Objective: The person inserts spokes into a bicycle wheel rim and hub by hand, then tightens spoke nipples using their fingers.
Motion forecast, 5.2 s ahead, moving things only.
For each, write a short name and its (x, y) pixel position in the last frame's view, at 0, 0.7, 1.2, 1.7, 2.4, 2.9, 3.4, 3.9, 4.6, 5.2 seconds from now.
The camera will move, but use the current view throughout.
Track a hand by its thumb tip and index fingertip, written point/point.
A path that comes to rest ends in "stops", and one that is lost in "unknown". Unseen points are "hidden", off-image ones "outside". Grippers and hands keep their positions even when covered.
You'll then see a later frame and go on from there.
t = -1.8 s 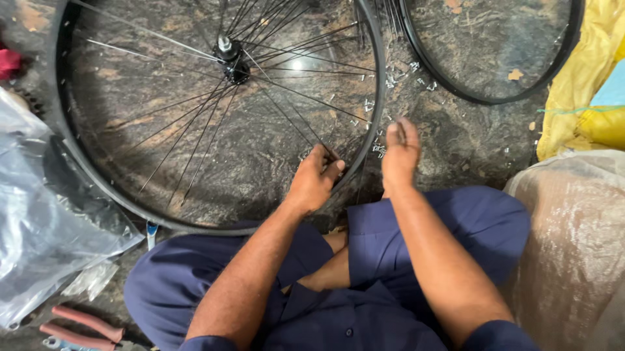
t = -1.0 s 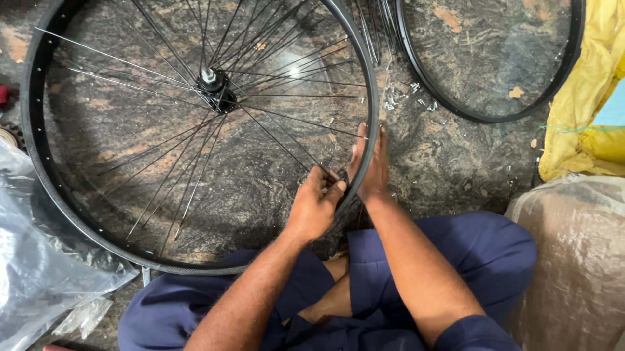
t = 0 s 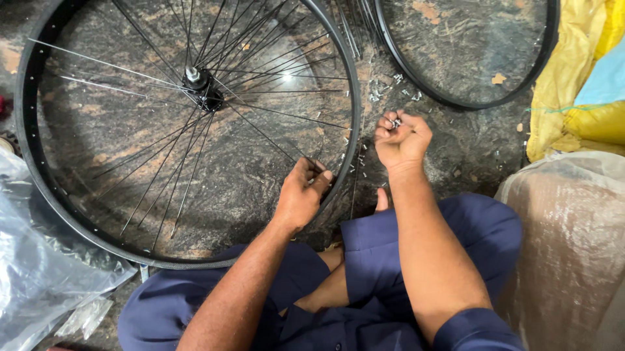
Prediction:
black bicycle wheel with hub and spokes: (193, 94) (184, 99) (181, 108) (179, 105) (176, 102) (198, 99) (219, 111) (223, 114) (216, 108) (208, 109)
handful of small silver spoke nipples: (395, 123) (364, 188) (355, 183) (353, 185) (343, 180) (343, 177) (343, 185) hidden hidden hidden
left hand: (328, 175)/(322, 172) (327, 168)/(319, 166) (325, 170)/(322, 170) (324, 169)/(319, 171) (322, 168)/(303, 160) (325, 163)/(302, 159) (337, 184)/(333, 165) (331, 175)/(329, 162) (324, 175)/(321, 161) (317, 173)/(316, 164)
right hand: (406, 114)/(402, 117) (363, 176)/(361, 175) (349, 181)/(349, 172) (340, 184)/(340, 176) (330, 176)/(328, 172) (326, 176)/(325, 170) (323, 184)/(322, 178) (333, 176)/(325, 181) (327, 174)/(324, 180) (325, 173)/(320, 179)

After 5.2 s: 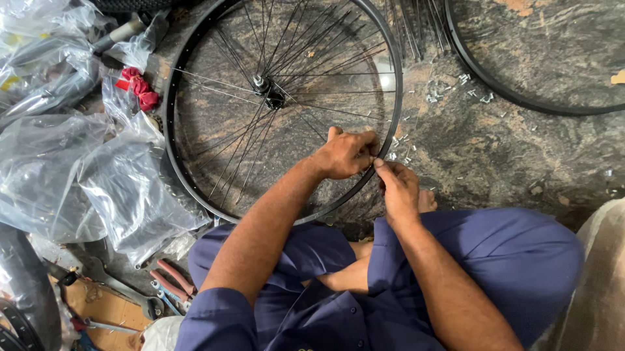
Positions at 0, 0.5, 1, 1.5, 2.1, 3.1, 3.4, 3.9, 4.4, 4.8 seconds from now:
left hand: (368, 160)/(372, 152) (372, 160)/(374, 150) (260, 131)/(246, 108) (258, 135)/(254, 128) (274, 157)/(269, 144) (338, 129)/(330, 129) (329, 116)/(314, 119) (329, 102)/(328, 106) (330, 87)/(330, 88) (331, 84)/(326, 75)

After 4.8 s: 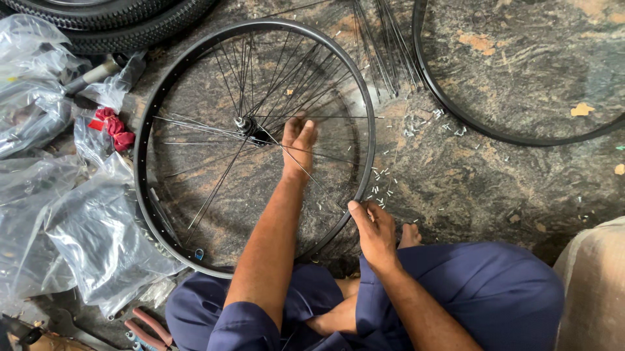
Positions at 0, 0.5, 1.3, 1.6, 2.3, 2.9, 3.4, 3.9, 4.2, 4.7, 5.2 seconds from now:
black bicycle wheel with hub and spokes: (254, 140) (263, 142) (259, 139) (257, 136) (258, 142) (258, 139) (260, 137) (266, 133) (254, 133) (246, 136) (246, 140)
handful of small silver spoke nipples: hidden hidden hidden hidden hidden hidden hidden hidden (390, 198) (379, 236) (370, 239)
left hand: (310, 121)/(305, 113) (297, 167)/(299, 164) (293, 172)/(291, 173) (293, 170)/(293, 164) (228, 131)/(233, 122) (224, 138)/(222, 131) (221, 179)/(213, 180) (331, 209)/(326, 209) (341, 206)/(343, 211) stops
right hand: (354, 205)/(356, 216) (360, 200)/(365, 207) (361, 197)/(366, 203) (359, 195)/(363, 200) (359, 200)/(365, 205) (362, 196)/(369, 201) (363, 194)/(369, 199) (376, 185)/(381, 191) (392, 182)/(391, 179) (378, 227)/(379, 218) (371, 219)/(374, 221)

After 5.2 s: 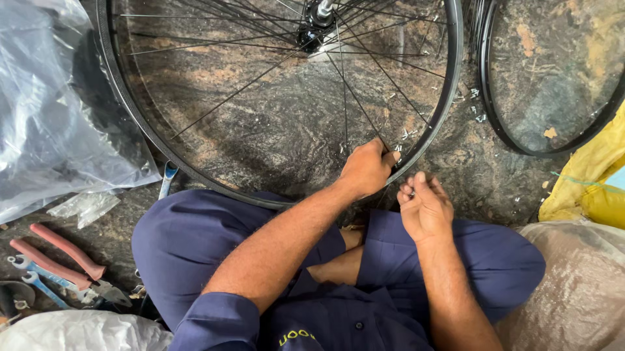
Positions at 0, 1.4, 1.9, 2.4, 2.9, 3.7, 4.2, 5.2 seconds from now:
black bicycle wheel with hub and spokes: (288, 34) (293, 34) (290, 31) (305, 35) (312, 36) (306, 35) (292, 40) (295, 38)
handful of small silver spoke nipples: (411, 192) (410, 181) stops
left hand: (397, 155)/(384, 157) (400, 154)/(387, 159) (399, 161)/(385, 167) (399, 157)/(385, 162) (397, 156)/(387, 161) (406, 163)/(386, 163) (403, 170)/(406, 151) (403, 164)/(407, 153)
right hand: (420, 174)/(421, 176) (404, 175)/(405, 167) (399, 171)/(399, 165) (394, 169)/(395, 165) (402, 166)/(400, 165) (406, 166)/(404, 158) stops

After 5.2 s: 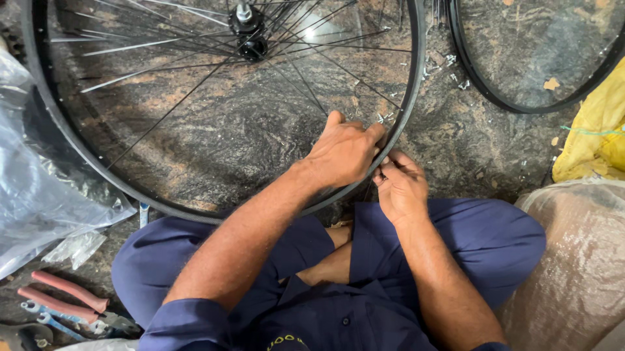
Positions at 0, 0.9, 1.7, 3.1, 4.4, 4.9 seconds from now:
black bicycle wheel with hub and spokes: (232, 41) (232, 46) (233, 58) (228, 61) (219, 53) (224, 48)
handful of small silver spoke nipples: (384, 171) (402, 150) (378, 199) (370, 189) stops
left hand: (372, 158)/(375, 144) (357, 158)/(351, 155) (358, 159)/(353, 159) (360, 162)/(357, 155) (345, 169)/(356, 162) (350, 167)/(364, 151)
right hand: (384, 158)/(381, 150) (397, 142)/(401, 138) (379, 187)/(380, 177) (368, 175)/(369, 164) (372, 175)/(371, 172) (375, 173)/(374, 168)

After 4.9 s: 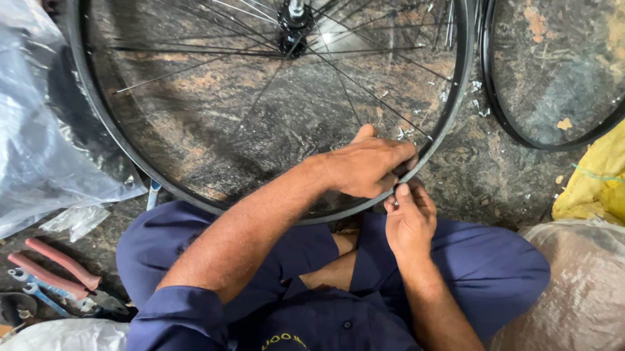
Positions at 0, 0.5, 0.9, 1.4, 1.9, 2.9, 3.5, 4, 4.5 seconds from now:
black bicycle wheel with hub and spokes: (277, 39) (277, 40) (278, 42) (277, 40) (275, 35) (275, 31) (289, 32) stops
handful of small silver spoke nipples: (395, 203) (397, 199) (399, 200) (399, 200) (400, 197) (401, 190) (392, 188) (394, 178) (397, 180)
left hand: (392, 182)/(410, 168) (393, 184)/(406, 162) (395, 177)/(410, 161) (388, 179)/(391, 167) (396, 177)/(391, 167) (401, 168)/(394, 161) (354, 103)/(354, 96) (251, 25)/(248, 20) (211, 26)/(193, 3)
right hand: (405, 189)/(403, 183) (407, 184)/(402, 180) (410, 183)/(406, 179) (409, 182)/(405, 180) (411, 180)/(408, 175) (414, 172)/(409, 167) (398, 166)/(398, 159) (399, 155)/(399, 154) (402, 158)/(404, 155)

